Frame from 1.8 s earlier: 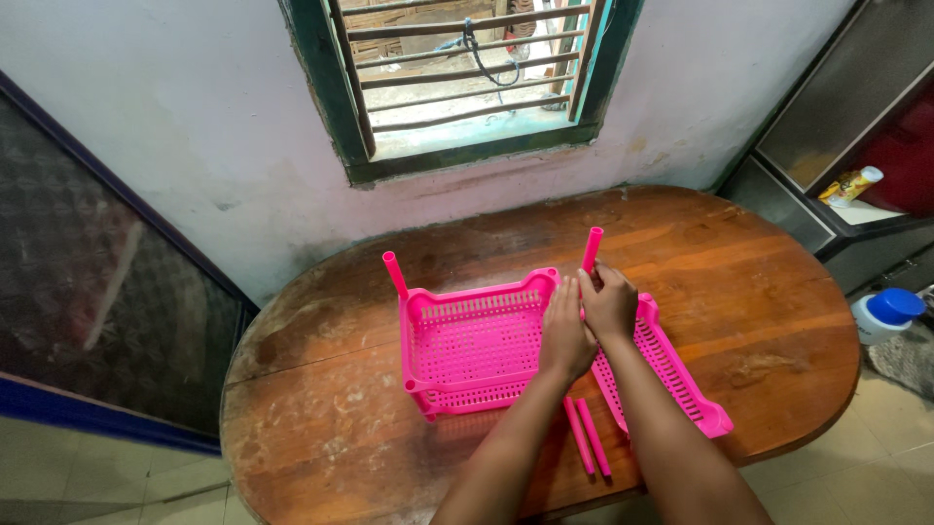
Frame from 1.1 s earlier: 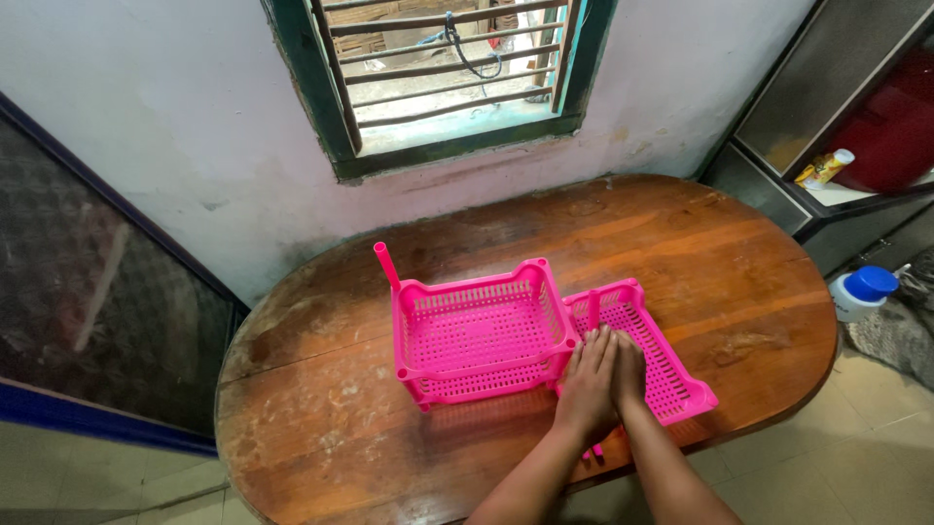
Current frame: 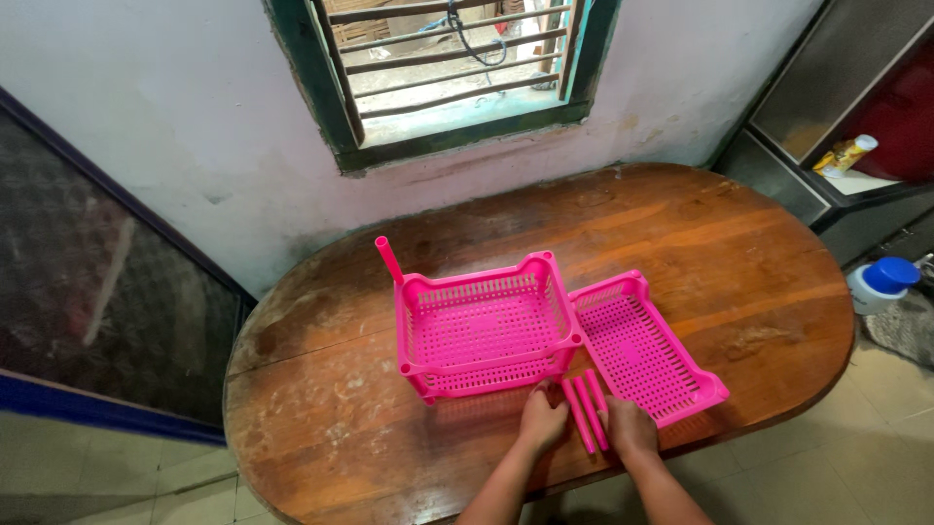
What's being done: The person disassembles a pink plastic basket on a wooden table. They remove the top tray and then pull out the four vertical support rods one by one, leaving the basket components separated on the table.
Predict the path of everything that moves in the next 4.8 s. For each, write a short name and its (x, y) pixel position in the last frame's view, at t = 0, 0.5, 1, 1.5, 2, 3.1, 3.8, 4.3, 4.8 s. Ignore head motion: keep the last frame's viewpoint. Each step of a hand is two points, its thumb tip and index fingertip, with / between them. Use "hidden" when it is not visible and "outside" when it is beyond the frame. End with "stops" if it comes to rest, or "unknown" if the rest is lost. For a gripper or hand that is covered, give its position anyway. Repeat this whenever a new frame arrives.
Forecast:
pink plastic support rod: (600, 401) (597, 405) (595, 407) (590, 403) (594, 394) (608, 369) (606, 367) stops
pink plastic support rod: (579, 416) (579, 416) (579, 416) (571, 406) (578, 398) (593, 371) (590, 372) (585, 377) (579, 379)
pink plastic support rod: (591, 414) (591, 414) (591, 414) (577, 402) (584, 390) (597, 364) (594, 364) (590, 367) (585, 372)
shallow pink perforated tray: (642, 351) (642, 351) (642, 351) (638, 351) (644, 352) (657, 337) stops
left hand: (568, 400)/(559, 382) (560, 423)/(544, 403) (563, 428)/(546, 405) (562, 429)/(544, 406) (562, 431)/(544, 408) (551, 436)/(536, 415) stops
right hand: (599, 412)/(606, 409) (596, 414)/(606, 416) (601, 415)/(605, 418) (573, 426)/(586, 385) (585, 425)/(580, 387) (594, 391)/(595, 358) (593, 397)/(594, 359) (589, 401)/(591, 362) (586, 401)/(589, 361)

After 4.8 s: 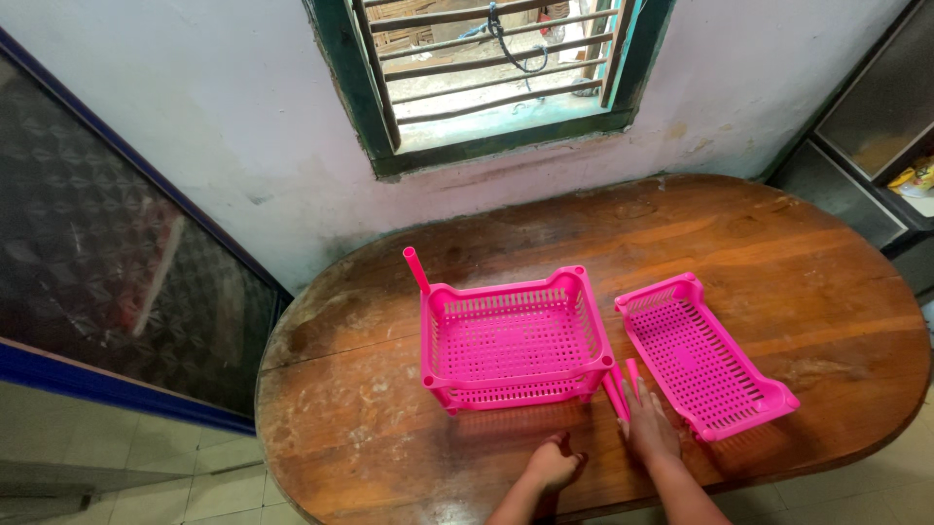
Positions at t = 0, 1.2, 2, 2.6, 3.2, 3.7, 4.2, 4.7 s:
pink plastic support rod: (636, 386) (618, 401) stops
pink plastic support rod: (613, 398) (602, 409) stops
left hand: (584, 455)/(564, 431) (586, 458)/(566, 433) (586, 453)/(571, 427) (513, 346)/(519, 342) (426, 295)/(410, 285) (427, 294)/(412, 275) (422, 291)/(418, 279) (415, 287)/(425, 292)
right hand: (620, 423)/(624, 380) (607, 423)/(622, 377) (605, 402)/(630, 374) (618, 287)/(628, 275) (463, 289)/(471, 272) (428, 290)/(443, 265) (418, 286)/(423, 271) (413, 277)/(416, 268)

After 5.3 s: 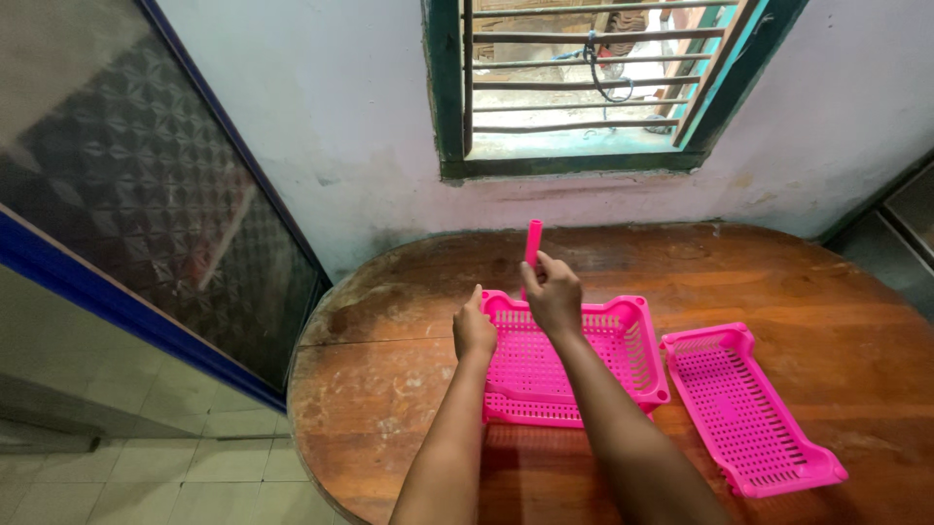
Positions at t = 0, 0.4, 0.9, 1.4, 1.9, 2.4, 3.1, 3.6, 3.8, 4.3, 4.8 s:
pink plastic support rod: (531, 254) (598, 281) (672, 314) (688, 372) (669, 429) (668, 431) (668, 433) (666, 435) (666, 436) (670, 436) (689, 452)
left hand: (481, 318)/(477, 284) (539, 315)/(535, 284) (655, 369)/(650, 335) (668, 395)/(658, 359) (663, 391)/(656, 357) (662, 392)/(656, 357) (662, 392)/(656, 358) (662, 392)/(656, 358) (662, 391)/(655, 357) (659, 394)/(648, 361) (634, 416)/(632, 396)
right hand: (524, 264)/(530, 257) (591, 296)/(598, 278) (663, 325)/(674, 315) (681, 387)/(688, 372) (664, 438)/(672, 430) (670, 441)/(670, 435) (675, 445)/(670, 439) (670, 442)/(671, 433) (670, 443)/(671, 435) (665, 421)/(679, 405) (680, 383)/(689, 363)

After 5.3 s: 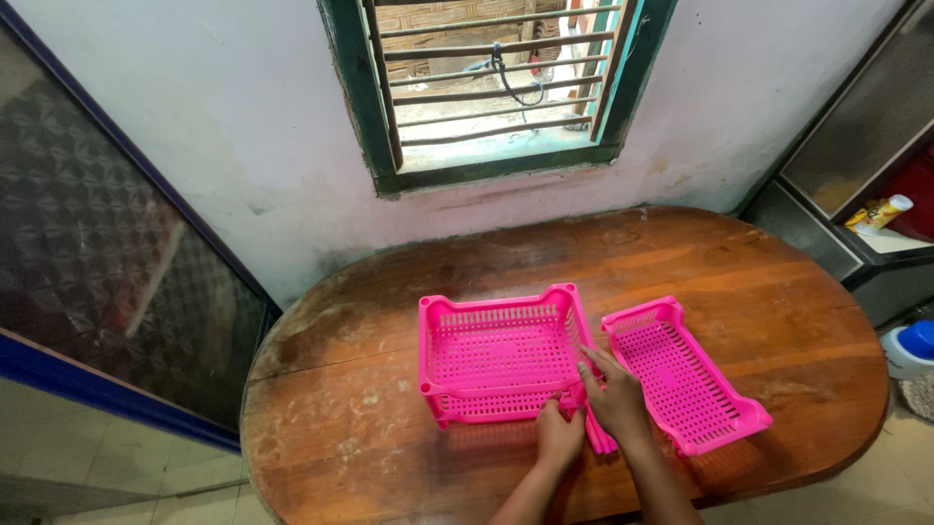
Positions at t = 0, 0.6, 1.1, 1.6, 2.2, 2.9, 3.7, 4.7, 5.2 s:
left hand: (581, 406)/(567, 395) (587, 400)/(581, 395) (594, 394)/(585, 392) (590, 388)/(582, 391) (588, 391)/(580, 400) (589, 390)/(580, 402) (589, 386)/(583, 404) (586, 385)/(585, 388) (525, 411)/(519, 397)
right hand: (582, 366)/(585, 346) (590, 385)/(581, 356) (595, 385)/(584, 360) (596, 385)/(585, 362) (597, 385)/(586, 363) (597, 382)/(587, 363) (597, 379)/(586, 362) (588, 378)/(584, 354) (572, 381)/(561, 357)

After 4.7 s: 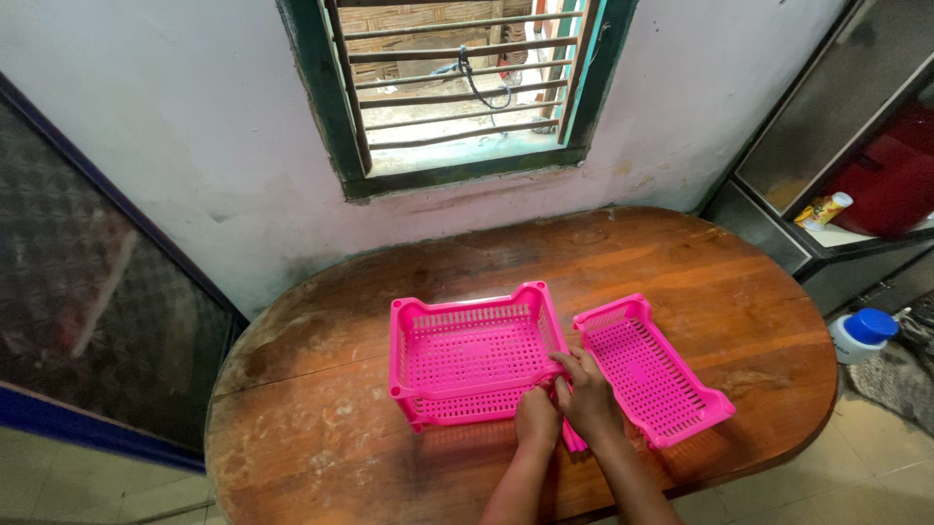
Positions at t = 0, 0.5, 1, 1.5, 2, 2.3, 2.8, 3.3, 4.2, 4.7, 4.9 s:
left hand: (558, 383)/(557, 386) (500, 412)/(493, 398) (433, 414)/(427, 416) (414, 395)/(397, 384) (402, 397)/(404, 388) (401, 397)/(405, 397) stops
right hand: (559, 377)/(555, 353) (544, 380)/(532, 357) (468, 386)/(461, 361) (417, 395)/(414, 367) (399, 402)/(398, 377) (400, 401)/(386, 382) (397, 401)/(392, 391) (402, 403)/(395, 393) (397, 395)/(399, 389) stops

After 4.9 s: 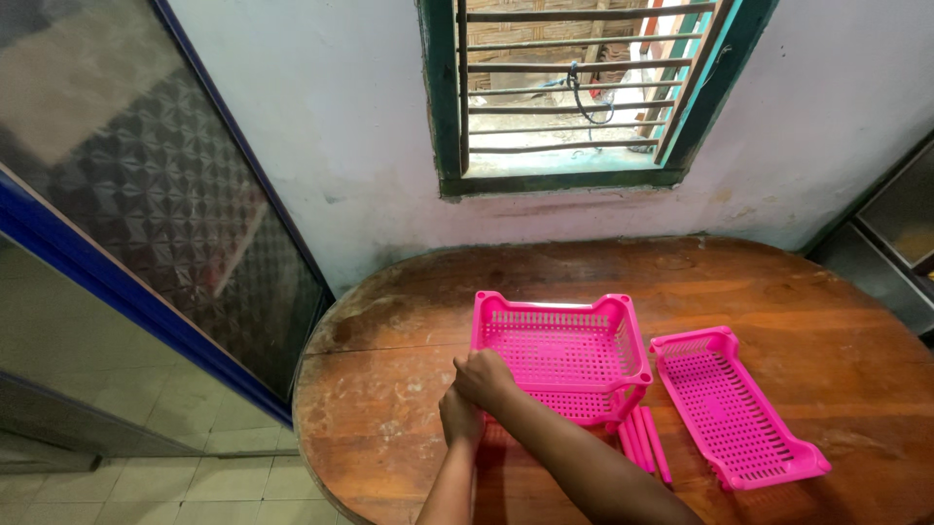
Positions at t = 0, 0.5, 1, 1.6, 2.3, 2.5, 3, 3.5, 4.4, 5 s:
left hand: (477, 385)/(475, 384) (475, 382)/(471, 378) (475, 384)/(473, 378) (474, 385)/(473, 380) (476, 392)/(476, 390) (489, 398)/(479, 390) (458, 351)/(459, 342) (476, 329)/(474, 305) (477, 314)/(483, 299) (476, 322)/(480, 312)
right hand: (468, 382)/(474, 381) (468, 384)/(475, 380) (468, 381)/(475, 379) (470, 379)/(479, 375) (467, 387)/(461, 362) (463, 359)/(468, 332) (467, 338)/(480, 300) (468, 328)/(481, 297) (471, 315)/(482, 302) (472, 316)/(483, 304)

